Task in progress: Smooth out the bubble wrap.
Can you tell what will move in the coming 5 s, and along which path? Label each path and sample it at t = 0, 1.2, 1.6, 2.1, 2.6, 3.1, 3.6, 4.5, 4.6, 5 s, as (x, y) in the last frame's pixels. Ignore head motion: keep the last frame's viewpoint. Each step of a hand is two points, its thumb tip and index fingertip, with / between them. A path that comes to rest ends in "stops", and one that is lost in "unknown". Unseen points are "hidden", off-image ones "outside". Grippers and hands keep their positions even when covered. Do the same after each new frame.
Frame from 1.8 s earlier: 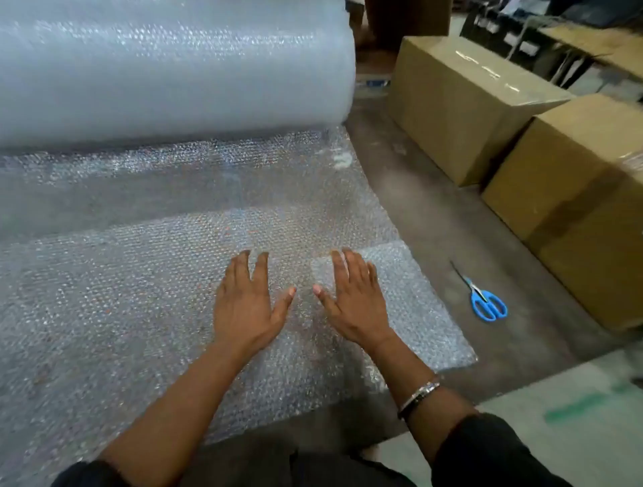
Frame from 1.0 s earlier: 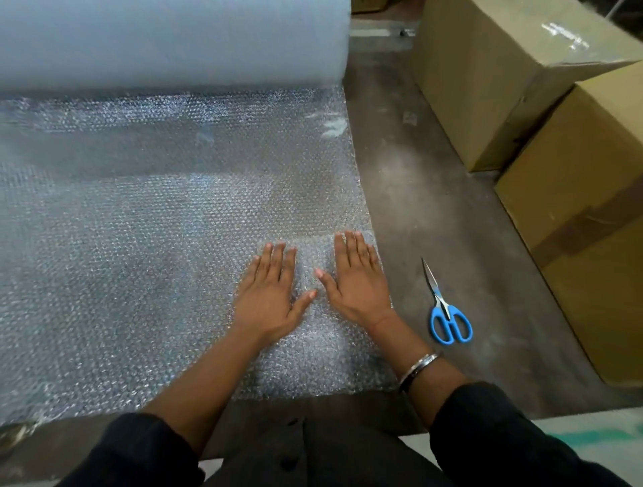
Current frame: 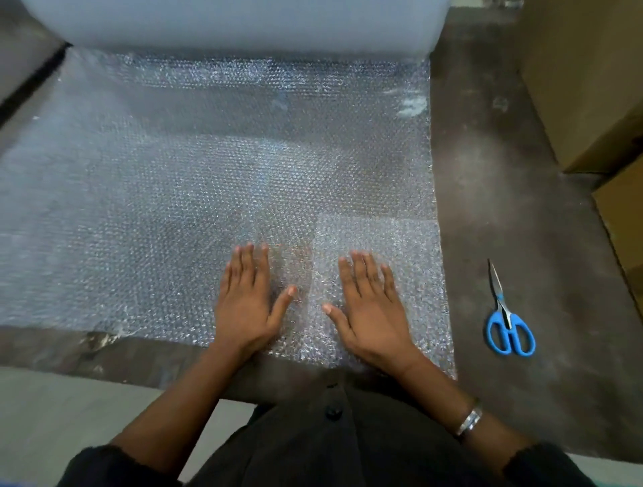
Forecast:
left hand: (289, 287)/(259, 247) (196, 268)/(168, 238) (142, 265)/(121, 233) (56, 255)/(32, 233) outside (21, 172)/(4, 157) outside (23, 198)/(1, 179) (52, 191)/(33, 167) (178, 211)/(169, 177)
right hand: (329, 301)/(348, 258) (261, 281)/(279, 238) (235, 277)/(260, 239) (144, 269)/(162, 229) (56, 267)/(69, 223) (66, 208)/(90, 172) (32, 228)/(51, 188) (63, 213)/(92, 175) (96, 206)/(126, 169) (234, 222)/(278, 195)

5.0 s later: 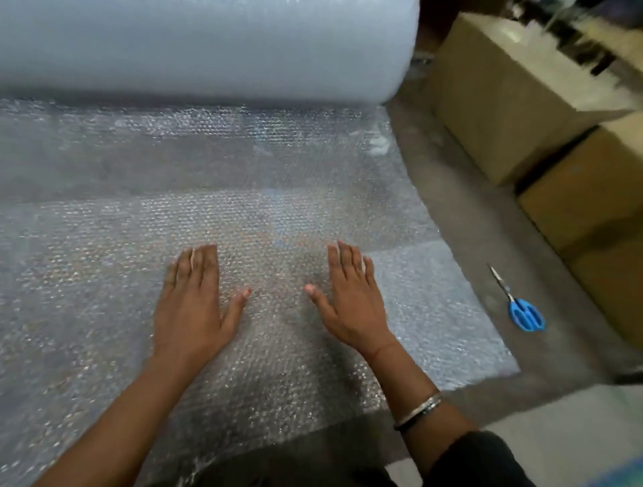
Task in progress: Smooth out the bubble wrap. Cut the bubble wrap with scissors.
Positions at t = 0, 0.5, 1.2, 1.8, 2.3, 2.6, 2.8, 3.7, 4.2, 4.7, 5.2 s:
blue-handled scissors: (516, 303) (521, 302) (524, 262) (494, 220) (472, 225) (469, 227) (471, 227) (464, 225) (458, 228) (448, 228) (451, 225)
left hand: (243, 287)/(207, 249) (456, 294)/(429, 266) (476, 298)/(439, 263) (485, 270)/(450, 251) (482, 269)/(446, 247) (481, 270)/(444, 248) (482, 271)/(445, 248) (484, 271)/(445, 248) (485, 270)/(446, 247) stops
right hand: (311, 283)/(334, 245) (539, 306)/(541, 304) (550, 272)/(528, 279) (512, 215)/(515, 226) (494, 222)/(495, 229) (489, 224)/(493, 228) (489, 226)/(495, 230) (475, 225)/(491, 225) (474, 232)/(483, 231) (469, 231)/(473, 229) (469, 230)/(475, 229)

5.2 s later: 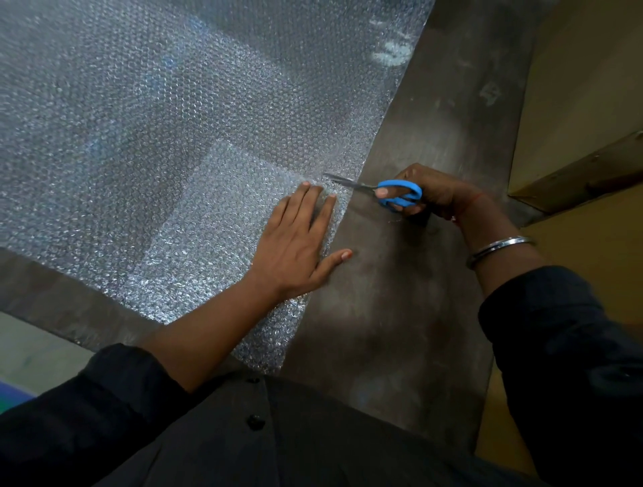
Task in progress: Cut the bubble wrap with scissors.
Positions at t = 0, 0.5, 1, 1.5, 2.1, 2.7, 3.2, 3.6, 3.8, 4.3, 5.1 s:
blue-handled scissors: (378, 189) (368, 187) (360, 182) (355, 180) (343, 174) (332, 170) (318, 167) (311, 161) (306, 163) (293, 156) (271, 144)
left hand: (346, 245)/(325, 193) (335, 244)/(316, 188) stops
right hand: (371, 195)/(401, 211) (362, 194)/(396, 206) (354, 188)/(386, 198) (347, 185)/(382, 201) (334, 180)/(373, 192) (322, 175)/(363, 194) (312, 172)/(343, 190) (299, 165)/(332, 187) (297, 166)/(328, 185) (284, 158)/(321, 175) (264, 149)/(302, 159)

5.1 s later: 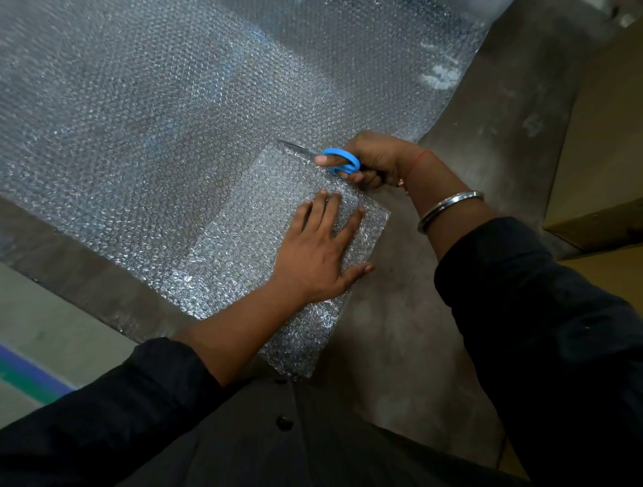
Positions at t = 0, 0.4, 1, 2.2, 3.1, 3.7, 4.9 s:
blue-handled scissors: (323, 157) (314, 150) (311, 147) (300, 146) (279, 131) (270, 126) (248, 113)
left hand: (371, 260)/(357, 206) (371, 261)/(357, 205) (339, 216)/(306, 167) (321, 212)/(291, 159) stops
right hand: (315, 161)/(349, 174) (305, 151)/(346, 169) (304, 148)/(345, 167) (293, 150)/(328, 163) (267, 131)/(309, 151) (262, 129)/(300, 145) (234, 112)/(276, 133)

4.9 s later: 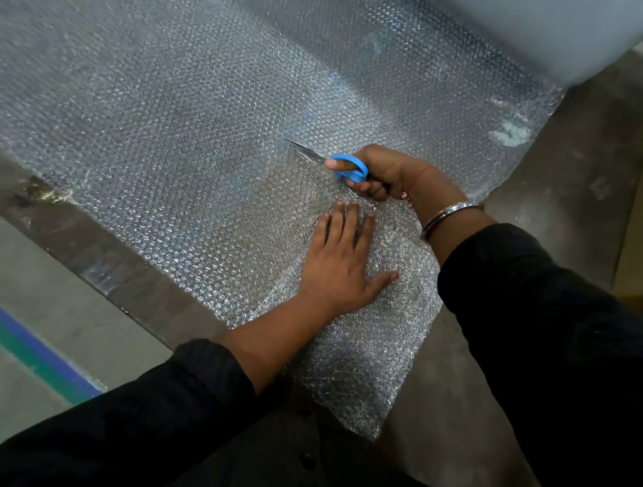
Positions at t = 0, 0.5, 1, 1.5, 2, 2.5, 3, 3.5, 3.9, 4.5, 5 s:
blue-handled scissors: (333, 164) (317, 154) (314, 148) (304, 143) (291, 133) (273, 121) (259, 114) (259, 111) (259, 106) (256, 106) (246, 97)
left hand: (395, 268)/(365, 212) (396, 268)/(364, 213) (333, 215)/(300, 159) (335, 224)/(303, 164) (334, 224)/(304, 165) (332, 223)/(304, 166) (333, 225)/(304, 166) (268, 170)/(247, 126) (243, 172)/(240, 125) stops
right hand: (322, 163)/(355, 183) (306, 152)/(339, 173) (305, 148)/(339, 172) (294, 143)/(327, 163) (280, 133)/(317, 154) (261, 120)/(300, 141) (248, 111)/(281, 134) (251, 110)/(287, 134) (247, 107)/(291, 130) (250, 112)/(279, 125) (237, 100)/(268, 123)

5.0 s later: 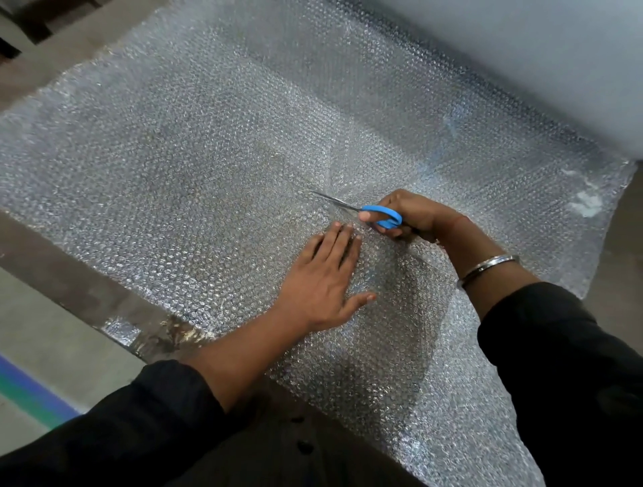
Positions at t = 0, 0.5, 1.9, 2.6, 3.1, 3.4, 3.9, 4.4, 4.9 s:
blue-handled scissors: (363, 211) (349, 203) (303, 176) (278, 161) (262, 151) (251, 146) (252, 146) (246, 140) (228, 131)
left hand: (375, 289)/(354, 233) (374, 290)/(354, 234) (373, 290)/(353, 234) (373, 291)/(351, 236) (372, 293)/(349, 237) (372, 293)/(348, 236) (270, 205)/(233, 158) (259, 206)/(224, 154) (259, 206)/(223, 153)
right hand: (357, 217)/(383, 232) (342, 208)/(373, 228) (294, 176)/(328, 194) (269, 162)/(302, 183) (251, 151)/(289, 167) (240, 146)/(279, 167) (246, 144)/(277, 163) (237, 138)/(273, 156) (220, 131)/(255, 147)

